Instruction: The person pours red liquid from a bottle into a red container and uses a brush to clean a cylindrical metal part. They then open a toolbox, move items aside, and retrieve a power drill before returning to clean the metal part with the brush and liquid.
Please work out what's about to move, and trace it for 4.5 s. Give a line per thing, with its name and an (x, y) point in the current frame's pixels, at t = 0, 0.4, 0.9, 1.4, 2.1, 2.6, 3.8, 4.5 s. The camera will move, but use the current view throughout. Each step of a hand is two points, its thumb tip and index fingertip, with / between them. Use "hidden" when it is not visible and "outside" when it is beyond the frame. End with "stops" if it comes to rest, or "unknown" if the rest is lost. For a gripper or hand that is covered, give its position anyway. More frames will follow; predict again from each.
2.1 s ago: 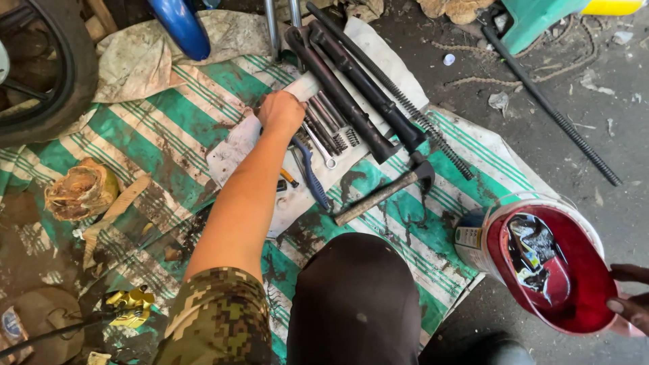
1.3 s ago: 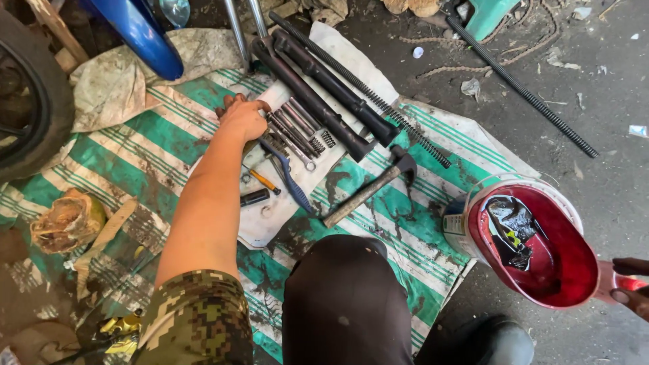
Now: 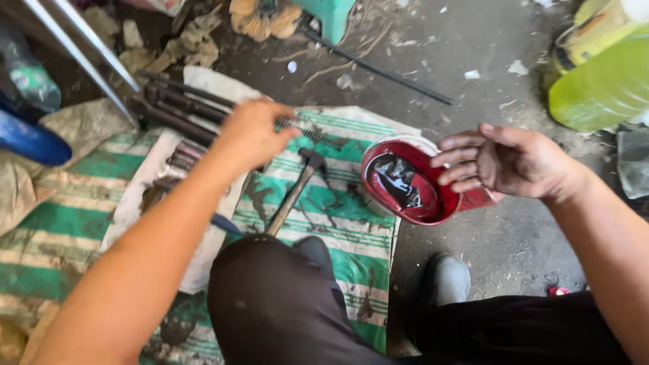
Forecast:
bottle of red liquid with red cap: (479, 197) (479, 197) (479, 197) (479, 197) (498, 184) (526, 198) (609, 204) (598, 202)
small cylindrical metal part: hidden (395, 159) hidden hidden hidden hidden (417, 167) hidden
left hand: (298, 133)/(295, 122) (402, 177)/(437, 155) (404, 190)/(424, 179) (413, 182)/(442, 167) (414, 173)/(429, 173) (426, 179)/(424, 183) (418, 185)/(428, 184) (423, 180)/(444, 168)
right hand: (482, 132)/(439, 150) (494, 148)/(464, 152) (511, 179)/(514, 170) (472, 216)/(508, 197) (477, 189)/(497, 175) (490, 202)/(483, 178) (495, 190)/(495, 181) (485, 190)/(488, 185)

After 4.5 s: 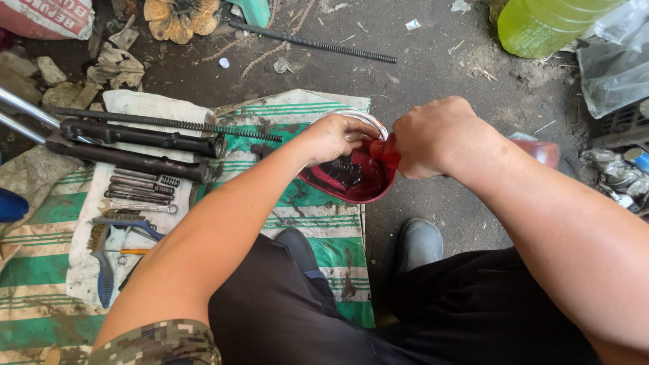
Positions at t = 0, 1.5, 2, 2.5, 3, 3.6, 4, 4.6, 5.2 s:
bottle of red liquid with red cap: (472, 154) (479, 149) (485, 147) (486, 152) (483, 150) (488, 149) (452, 158) (462, 166) (468, 136)
left hand: (364, 152)/(382, 134) (363, 161)/(373, 153) (371, 161)/(366, 152) (373, 152)/(361, 154) (372, 159)/(383, 142) (353, 162)/(374, 148) (354, 155)/(370, 149) (343, 149)/(356, 157) (332, 153)/(342, 159)
right hand: (407, 154)/(413, 146) (413, 148)/(417, 134) (421, 150)/(424, 134) (420, 153)/(423, 137) (420, 153)/(423, 136) (420, 151)/(424, 136) (423, 162)/(418, 142) (469, 177)/(460, 146) (470, 148)/(459, 117)

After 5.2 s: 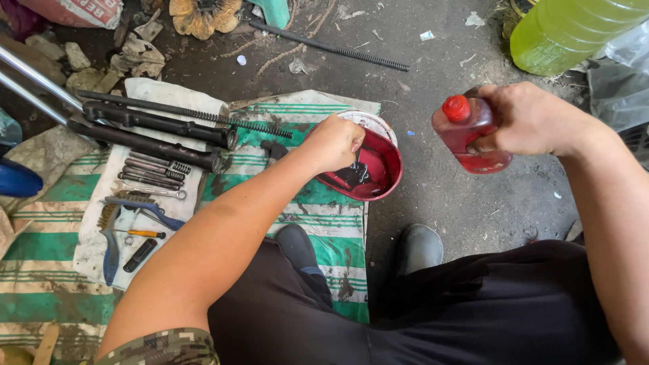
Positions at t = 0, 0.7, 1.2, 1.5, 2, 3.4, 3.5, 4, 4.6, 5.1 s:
bottle of red liquid with red cap: (472, 135) (461, 132) (462, 132) (459, 131) (458, 129) (456, 139) (457, 132) (476, 129) stops
left hand: (341, 149)/(349, 155) (350, 157)/(355, 157) (348, 176)/(359, 165) (342, 173)/(371, 150) (342, 170)/(358, 157) unknown
right hand: (474, 149)/(465, 120) (470, 144)/(454, 117) (458, 145)/(458, 117) (456, 146)/(455, 118) (456, 143)/(447, 113) (469, 147)/(448, 120) (465, 137)/(448, 115) (475, 139)/(469, 100) (477, 143)/(472, 107) (480, 140)/(470, 102)

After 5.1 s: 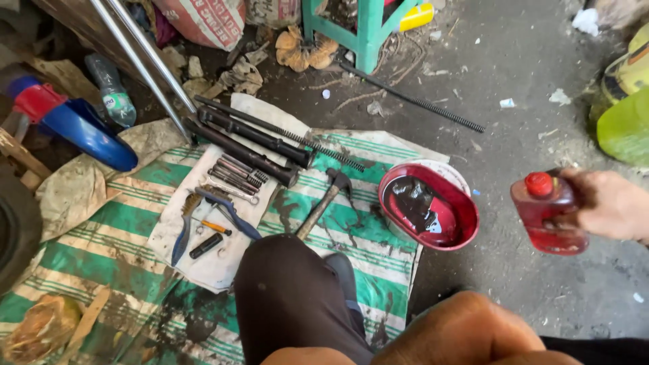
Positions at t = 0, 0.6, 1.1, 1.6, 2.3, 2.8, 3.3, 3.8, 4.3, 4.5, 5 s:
bottle of red liquid with red cap: (549, 214) (536, 213) (492, 222) (502, 223) (502, 223) (502, 223) (502, 223) (502, 223) hidden hidden hidden
right hand: (551, 223)/(545, 183) (549, 227)/(540, 198) (493, 232)/(502, 214) (520, 260)/(532, 209) (467, 231)/(463, 225) (412, 221)/(419, 214) (338, 204)/(347, 201) outside outside outside outside

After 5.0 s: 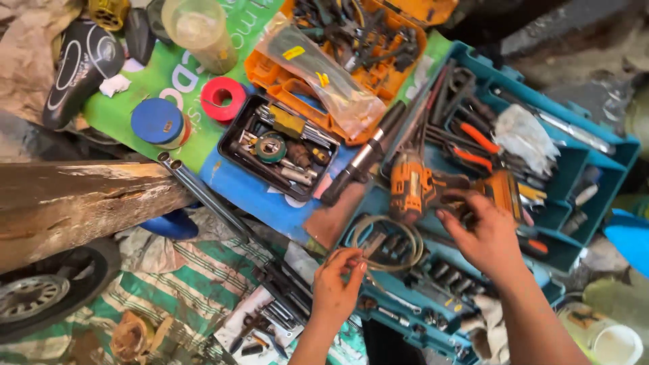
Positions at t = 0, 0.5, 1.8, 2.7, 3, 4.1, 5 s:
clear plastic bag of black zip ties: (319, 76) (302, 57) (349, 27) stops
hex key set in yellow holder: (291, 124) (291, 124) (282, 115) (362, 78) (333, 106) (244, 109) (244, 109)
black plastic tray of sockets and bits: (279, 148) (279, 148) (291, 145) (287, 144) (284, 146) (279, 148) (226, 133)
red spool of solder wire: (223, 98) (223, 98) (223, 98) (223, 98) (225, 93) (184, 88) (184, 88)
small brown piece of sandpaper: hidden hidden hidden (372, 110) (327, 138) (275, 147) hidden
left hand: (361, 264)/(362, 253) (341, 237)/(340, 229) (290, 182)/(279, 192) (236, 146)/(228, 132) (233, 122)/(227, 104) (284, 184)/(271, 184) (284, 147)/(261, 125)
right hand: (441, 215)/(446, 195) (329, 107)/(351, 72) (298, 130)/(304, 104) (383, 80)/(380, 72) (353, 115)/(350, 102) (328, 96)/(334, 90) (419, 91)/(433, 77)

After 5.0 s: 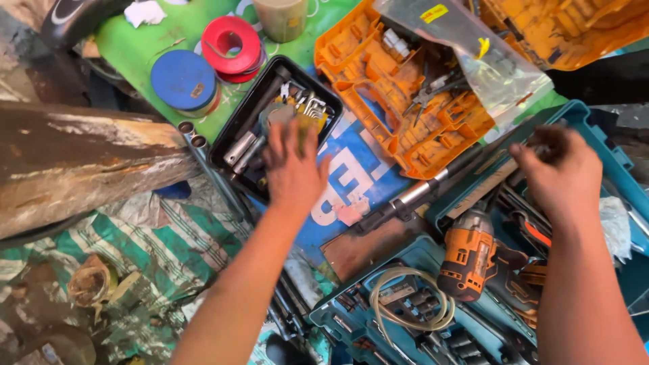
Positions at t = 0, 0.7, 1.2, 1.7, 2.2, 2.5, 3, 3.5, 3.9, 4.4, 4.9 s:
clear plastic bag of black zip ties: (464, 49) (432, 30) (334, 91) (326, 134) stops
bunch of pliers and cutters: (438, 86) (438, 86) (438, 86) (438, 86) (432, 46) (432, 45) (433, 44) (603, 30) (617, 82) (639, 21) (428, 44)
left hand: (329, 155)/(312, 123) (307, 152)/(315, 121) (308, 150)/(315, 121) (307, 154)/(311, 133) (309, 154)/(312, 133) (310, 153)/(314, 130) (310, 152)/(314, 131) (309, 154)/(313, 138) (309, 156)/(311, 139) (310, 155)/(312, 138) (311, 152)/(314, 133)
right hand: (514, 146)/(534, 134) (437, 69)/(451, 57) (363, 135)/(361, 107) (432, 36)/(500, 1) (417, 30)/(444, 32) (419, 27)/(442, 37) (422, 32)/(441, 36) (600, 26)/(600, 25) (648, 59)/(624, 52) outside (404, 43)/(440, 36)

